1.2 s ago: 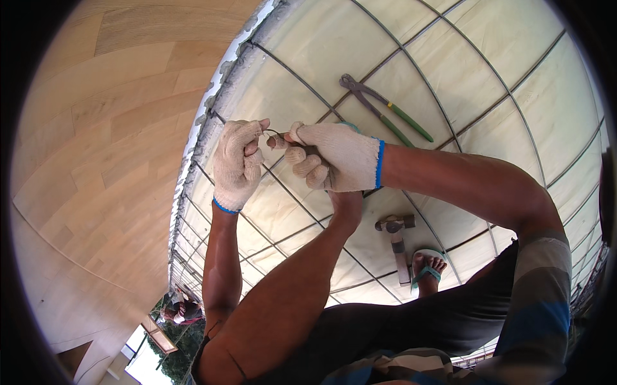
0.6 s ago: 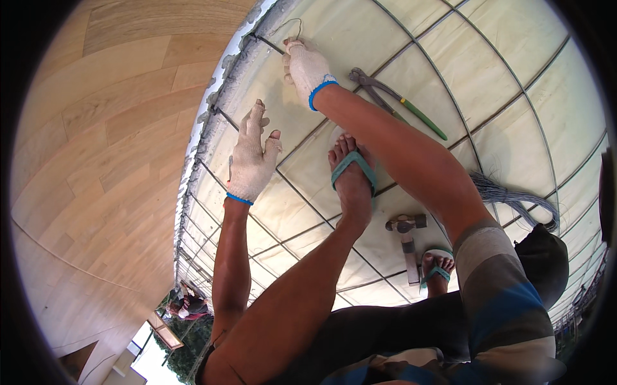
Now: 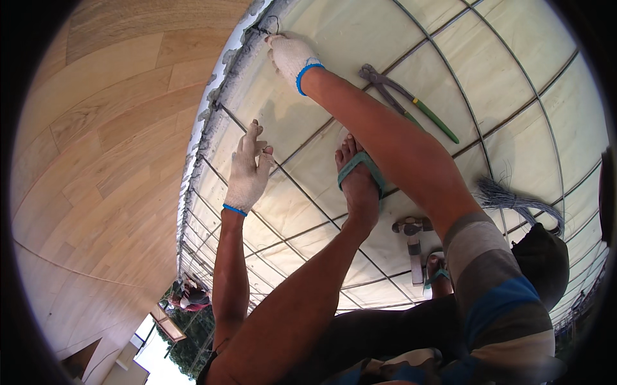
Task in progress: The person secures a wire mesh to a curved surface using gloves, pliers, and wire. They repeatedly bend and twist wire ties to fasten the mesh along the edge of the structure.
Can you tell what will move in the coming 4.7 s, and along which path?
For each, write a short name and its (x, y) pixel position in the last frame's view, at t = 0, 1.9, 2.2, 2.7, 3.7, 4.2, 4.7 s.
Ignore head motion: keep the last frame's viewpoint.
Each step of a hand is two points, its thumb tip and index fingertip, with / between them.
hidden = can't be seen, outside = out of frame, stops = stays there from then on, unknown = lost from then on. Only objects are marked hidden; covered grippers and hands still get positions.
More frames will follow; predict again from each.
short piece of tie wire: (272, 21) (271, 47) (263, 36) (264, 38) (267, 36) (272, 39) (262, 41)
left hand: (263, 153)/(253, 121) (266, 46)/(267, 39) (270, 44)/(272, 35) (260, 44)/(264, 40) (256, 51)/(255, 48) (271, 55)/(271, 47) (275, 39)/(273, 49)
right hand: (265, 43)/(266, 47) (276, 49)/(280, 51) (263, 38)/(274, 35) (270, 37)/(275, 33) (279, 33)/(274, 32) (277, 43)/(279, 39) (266, 33)/(280, 31)

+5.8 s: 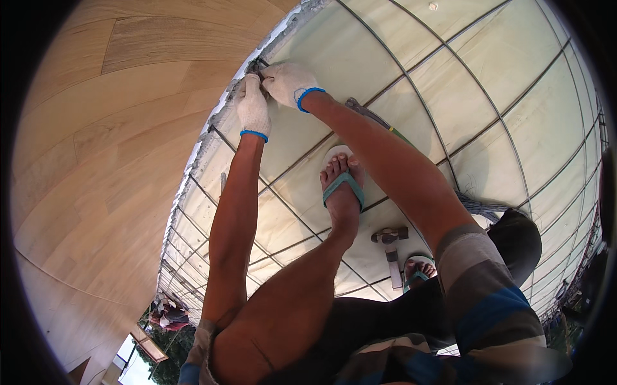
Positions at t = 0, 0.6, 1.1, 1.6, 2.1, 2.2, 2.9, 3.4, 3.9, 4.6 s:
green-handled pliers: (376, 119) (376, 128) (365, 109) (289, 91) (279, 89) (279, 88) (273, 102) (278, 104) (270, 107) (281, 102)
left hand: (252, 74)/(262, 75) (253, 69)/(262, 69) (253, 68)/(255, 73) (257, 70)/(261, 75) (255, 70)/(260, 76) (255, 70)/(261, 77) (252, 78)/(271, 92) (270, 70)/(277, 77) (268, 73)/(262, 84) (274, 75)/(277, 75)
right hand: (264, 84)/(267, 79) (397, 164)/(397, 120) (382, 137)/(378, 119) (289, 104)/(294, 107) (283, 109)/(284, 105) (276, 104)/(281, 105) (274, 103)/(265, 109) (263, 127)/(283, 122) (259, 121)/(264, 122) (274, 126)/(294, 121)

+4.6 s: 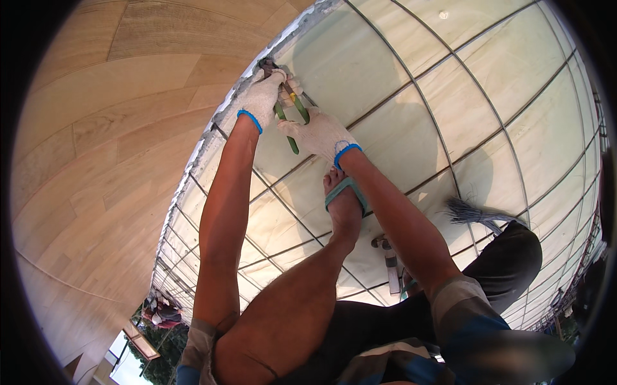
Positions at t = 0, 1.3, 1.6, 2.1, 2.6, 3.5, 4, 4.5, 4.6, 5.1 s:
green-handled pliers: (287, 102) (289, 90) (292, 93) (283, 104) (289, 100) (289, 95) (280, 105) (285, 102) (286, 100) (286, 106)
left hand: (281, 74)/(284, 75) (285, 67)/(289, 72) (285, 70)/(291, 76) (264, 62)/(281, 69) (274, 61)/(280, 67) (270, 61)/(281, 66) (275, 69)/(278, 73) (271, 70)/(282, 76) (276, 76)/(283, 78) (282, 74)/(286, 78)
right hand: (280, 126)/(299, 122) (290, 107)/(301, 101) (284, 108)/(298, 109) (279, 110)/(276, 117) (280, 103)/(280, 118) (293, 125)/(298, 123) (283, 108)/(260, 122) (280, 134)/(292, 126) (275, 128)/(273, 132) (269, 129)/(297, 131)

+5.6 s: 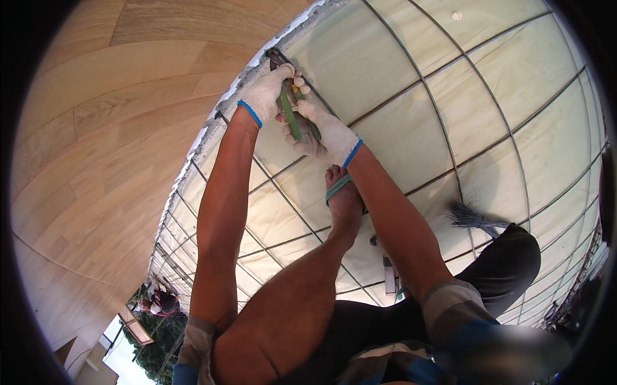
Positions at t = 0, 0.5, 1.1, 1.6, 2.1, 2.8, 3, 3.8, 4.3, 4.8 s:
green-handled pliers: (290, 100) (291, 101) (292, 91) (300, 91) (294, 93) (291, 100) (287, 116) (269, 194) (261, 209) (256, 213)
left hand: (292, 68)/(297, 74) (286, 64)/(295, 68) (289, 64)/(299, 67) (298, 60)/(302, 70) (292, 71)/(298, 77) (288, 73)/(297, 84) (286, 97)/(291, 103) (271, 192)/(281, 182) (258, 209)/(264, 205) (251, 216)/(258, 216)
right hand: (300, 104)/(282, 119) (302, 90)/(277, 106) (288, 102)/(297, 99) (298, 97)/(308, 110) (299, 103)/(299, 110) (295, 106)/(293, 125) (290, 135)/(301, 146) (241, 141)/(238, 161) (242, 164)/(236, 179) (248, 162)/(239, 174)

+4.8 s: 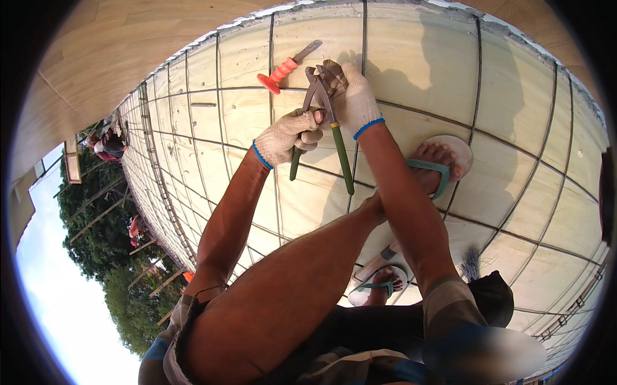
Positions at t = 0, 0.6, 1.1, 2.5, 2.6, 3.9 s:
green-handled pliers: (322, 117) (314, 139) (326, 135) (502, 236) (502, 234) (427, 308)
left hand: (315, 115)/(319, 122) (316, 134)/(317, 139) (326, 135)/(331, 136) (466, 38)/(473, 16) (462, 34)/(470, 13) (420, 178)/(439, 152)
right hand: (348, 62)/(327, 65) (335, 36)/(317, 37) (312, 81)/(311, 57) (495, 242)/(496, 222) (495, 242)/(495, 223) (427, 305)/(421, 305)

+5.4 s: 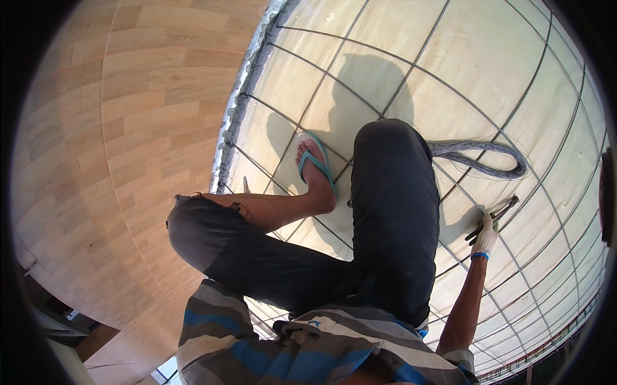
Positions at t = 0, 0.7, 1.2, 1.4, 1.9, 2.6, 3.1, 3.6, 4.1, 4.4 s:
green-handled pliers: (494, 217) (498, 219) (504, 217) (495, 224) hidden hidden (450, 247) stops
steel wire mesh: (424, 173) (424, 173) (424, 173) (424, 173) (454, 164) (464, 163) (463, 172) stops
left hand: (275, 195)/(269, 189) (278, 106)/(279, 103) (288, 52)/(287, 42) (291, 60)/(292, 49) (287, 52)/(288, 44) (290, 54)/(292, 46) (288, 58)/(290, 51) (283, 58)/(285, 51) stops
right hand: (487, 215)/(484, 216) (489, 216)/(486, 217) (480, 226)/(480, 224) (481, 226)/(486, 224) (466, 218)/(480, 210) (487, 207)/(491, 202) (479, 209)/(481, 200) (468, 224)/(472, 221) (475, 205)/(482, 202) (467, 216)/(475, 218)

